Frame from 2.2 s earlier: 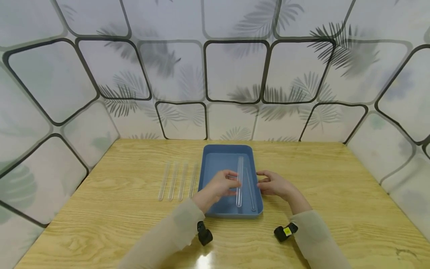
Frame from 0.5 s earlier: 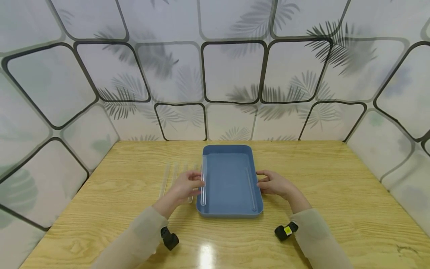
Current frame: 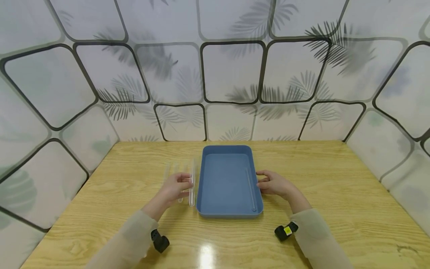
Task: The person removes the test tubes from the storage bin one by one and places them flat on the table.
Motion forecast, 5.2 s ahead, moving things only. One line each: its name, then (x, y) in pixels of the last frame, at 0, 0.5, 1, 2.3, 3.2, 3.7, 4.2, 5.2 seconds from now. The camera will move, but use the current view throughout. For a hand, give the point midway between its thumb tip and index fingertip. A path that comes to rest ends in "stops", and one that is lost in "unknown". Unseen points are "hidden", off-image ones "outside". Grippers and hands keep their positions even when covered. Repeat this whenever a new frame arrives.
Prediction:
clear test tube: (193, 182) (182, 184) (174, 183) (154, 181) stops
left hand: (192, 180) (182, 182) (174, 181) (154, 179) stops

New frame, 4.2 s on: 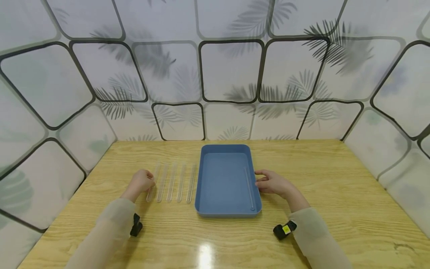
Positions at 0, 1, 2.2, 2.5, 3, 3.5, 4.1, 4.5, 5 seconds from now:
left hand: (153, 181) (151, 180) (149, 181) (148, 181) (148, 181) (149, 176) (173, 171) (192, 170) (207, 172)

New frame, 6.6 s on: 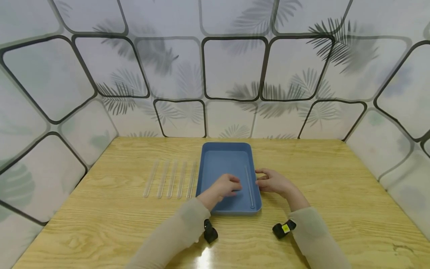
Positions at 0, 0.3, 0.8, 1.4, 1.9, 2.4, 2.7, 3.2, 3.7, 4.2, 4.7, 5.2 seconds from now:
clear test tube: (249, 186) (249, 186) (249, 186) (249, 186) (252, 186) (253, 186) (253, 186) (254, 187) (251, 184) (245, 183) (229, 178) (213, 173)
left hand: (241, 183) (245, 185) (249, 186) (249, 185) (251, 186) (253, 185) (254, 184) (254, 185) (252, 181) (246, 180) (230, 174) (214, 170)

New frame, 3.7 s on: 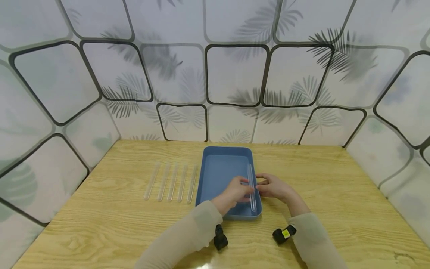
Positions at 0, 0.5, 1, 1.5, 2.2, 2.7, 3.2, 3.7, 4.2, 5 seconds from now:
clear test tube: (251, 188) (245, 187) (229, 181) (214, 176) (195, 177) (184, 179) (176, 180) (165, 181) (148, 181) (139, 180)
left hand: (252, 185) (247, 184) (230, 178) (215, 173) (195, 174) (185, 174) (175, 175) (164, 176) (149, 175) (140, 177)

